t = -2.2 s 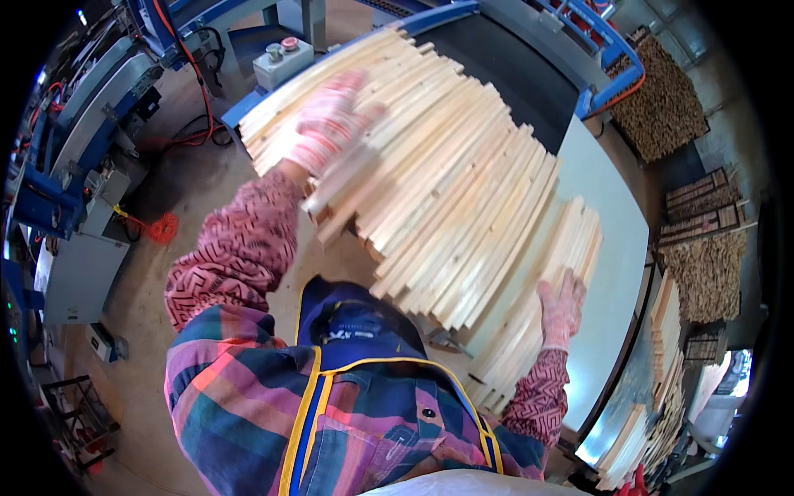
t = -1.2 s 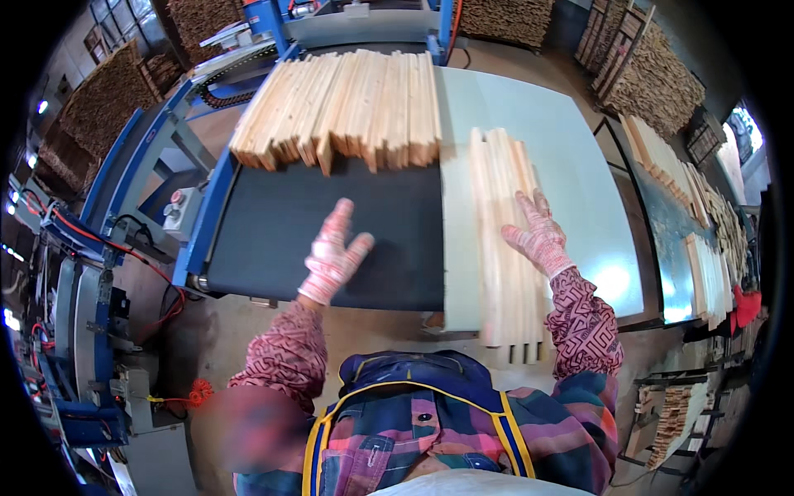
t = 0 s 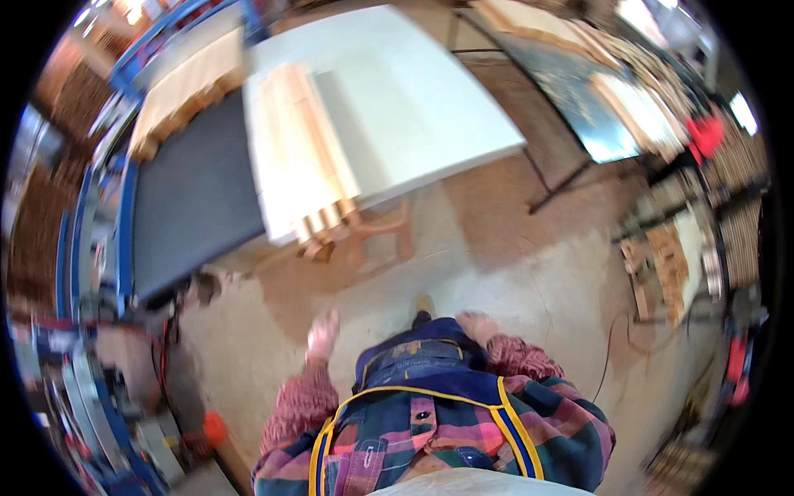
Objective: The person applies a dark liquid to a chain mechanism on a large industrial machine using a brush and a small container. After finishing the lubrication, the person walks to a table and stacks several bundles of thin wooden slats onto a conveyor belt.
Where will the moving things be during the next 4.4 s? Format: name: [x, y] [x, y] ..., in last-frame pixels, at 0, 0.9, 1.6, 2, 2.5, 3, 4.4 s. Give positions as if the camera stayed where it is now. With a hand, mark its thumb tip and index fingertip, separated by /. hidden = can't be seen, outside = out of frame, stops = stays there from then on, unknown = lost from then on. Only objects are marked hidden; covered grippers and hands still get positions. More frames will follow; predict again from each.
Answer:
left hand: [331, 332]/[334, 311] [559, 276]/[555, 270] [606, 176]/[601, 179] [609, 138]/[600, 138] [614, 123]/[605, 126] [592, 118]/[580, 112] [631, 114]/[623, 111]
right hand: [461, 322]/[462, 320] [578, 347]/[575, 349] [627, 221]/[625, 221] [650, 187]/[645, 192] [665, 152]/[662, 154] [659, 149]/[657, 149] [630, 102]/[624, 100]

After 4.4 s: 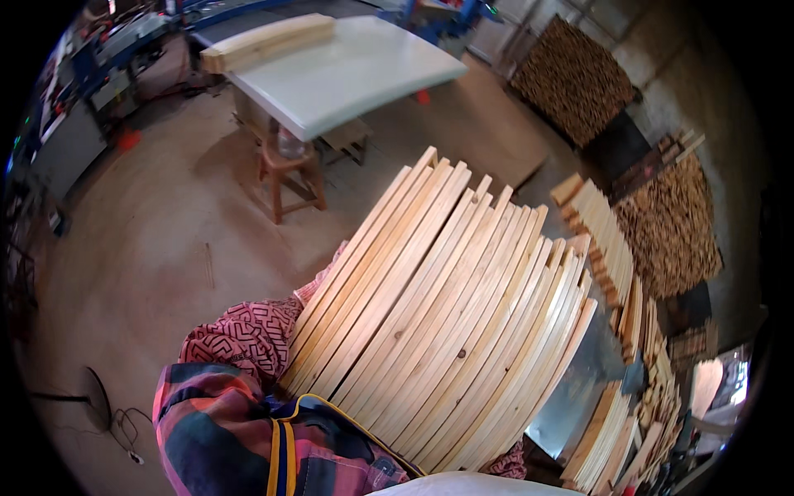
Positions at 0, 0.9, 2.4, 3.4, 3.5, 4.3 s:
narrow bundle of pale wooden slats: [269, 41] [269, 41] [235, 49] [220, 42] stops
wide bundle of pale wooden slats: [440, 316] [470, 343] [308, 90] [289, 84] stops
left hand: [347, 231]/[369, 238] [414, 288]/[403, 262] [250, 110]/[254, 89] [224, 48]/[218, 39] [215, 45]/[206, 34] [272, 99]/[277, 65]
right hand: [540, 379]/[545, 374] [568, 387]/[564, 376] [366, 158]/[372, 157] [368, 190]/[395, 191] [363, 195]/[390, 192] [343, 191]/[367, 183]

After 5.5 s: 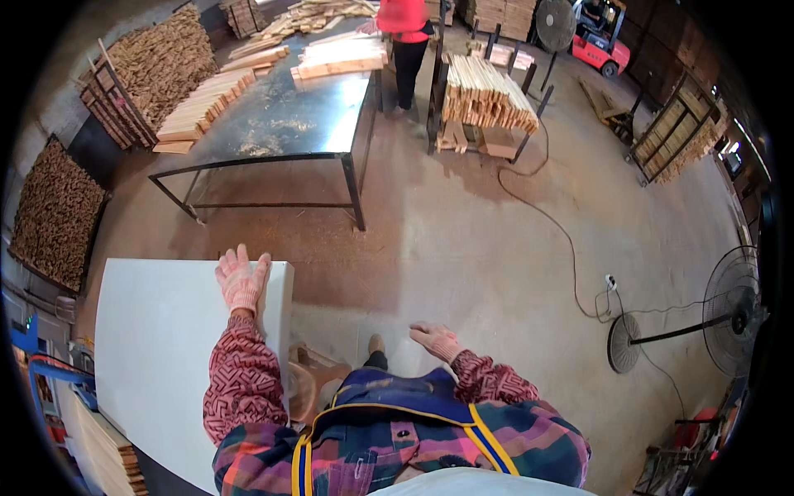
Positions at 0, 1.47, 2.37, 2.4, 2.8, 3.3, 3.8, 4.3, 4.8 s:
wide bundle of pale wooden slats: [339, 56] [339, 56] [339, 56] [339, 56] [339, 58] [338, 67] [343, 67] [350, 85] [325, 94]
left hand: [266, 264]/[241, 250] [391, 152]/[381, 153] [369, 86]/[361, 96] [369, 83]/[361, 93] [351, 70]/[341, 81] [316, 80]/[315, 90] [318, 86]/[317, 95] [323, 101]/[327, 111] [317, 115]/[305, 126]
right hand: [414, 334]/[415, 327] [459, 185]/[462, 189] [395, 68]/[396, 70] [391, 59]/[391, 61] [365, 42]/[371, 44] [362, 53]/[366, 57] [357, 49]/[352, 60] [365, 54]/[359, 66] [351, 50]/[341, 62]

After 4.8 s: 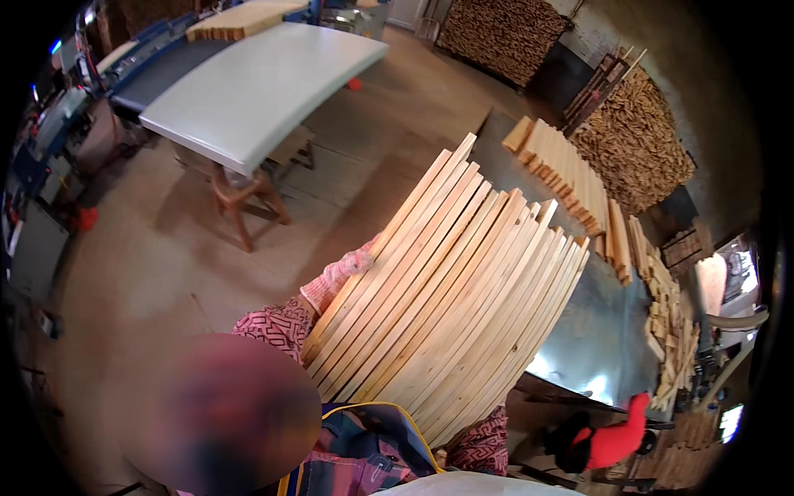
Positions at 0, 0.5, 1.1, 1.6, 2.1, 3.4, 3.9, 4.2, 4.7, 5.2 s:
wide bundle of pale wooden slats: [447, 298] [449, 278] [434, 256] [424, 251] [416, 264] [404, 253] [402, 258] [411, 261] [402, 249] [402, 249]
left hand: [366, 260]/[379, 246] [374, 258]/[385, 223] [384, 202]/[365, 195] [367, 179]/[335, 188] [358, 261]/[332, 231] [313, 337]/[287, 290] [302, 344]/[270, 301] [314, 349]/[280, 315] [318, 361]/[315, 361] [473, 414]/[467, 399]
right hand: [552, 367]/[537, 347] [549, 318]/[528, 298] [518, 254]/[492, 250] [500, 250]/[491, 251] [504, 257]/[496, 252] [508, 250]/[477, 239] [508, 251]/[480, 239] [508, 248]/[478, 246] [486, 315]/[465, 318] [488, 435]/[485, 431]

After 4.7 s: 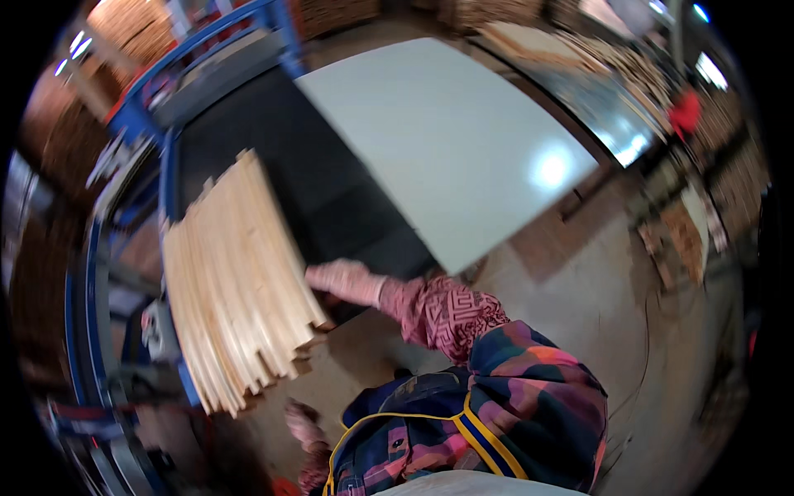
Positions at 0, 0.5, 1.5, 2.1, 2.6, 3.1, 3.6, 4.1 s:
left hand: [299, 396]/[302, 397] [493, 340]/[480, 328] [562, 269]/[562, 268] [632, 232]/[626, 232] [670, 192]/[664, 196] [667, 179]/[665, 183] [684, 165]/[679, 169] [691, 153]/[687, 157]
right hand: [315, 272]/[321, 285] [527, 349]/[525, 345] [613, 311]/[612, 309] [661, 281]/[660, 279] [677, 254]/[674, 264] [686, 214]/[685, 222] [694, 195]/[692, 198] [698, 183]/[696, 185]

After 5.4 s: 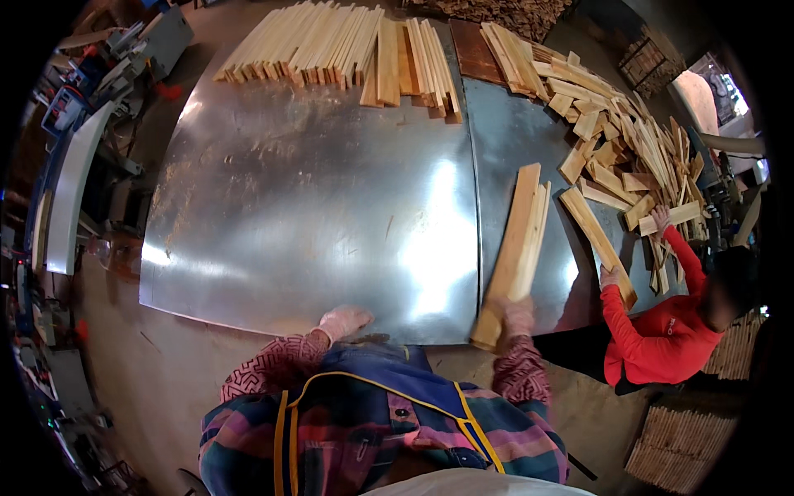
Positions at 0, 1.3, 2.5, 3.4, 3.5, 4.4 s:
small stack of wooden boards: [515, 254] [286, 208] hidden [284, 218] stops
wide yellowish wooden plank: [388, 62] [389, 51] [395, 55] [327, 59] [328, 61] [370, 198]
pale wooden plank: hidden hidden hidden [361, 39] [360, 37] [387, 37]
left hand: [358, 326]/[367, 318] [309, 213]/[283, 180] [388, 92]/[386, 78] [317, 115]/[321, 117] [322, 117]/[324, 120] [351, 270]/[346, 252]
right hand: [496, 297]/[514, 299] [374, 95]/[394, 91] [426, 51]/[430, 45] [375, 71]/[377, 81] [382, 72]/[385, 82] [391, 257]/[390, 219]

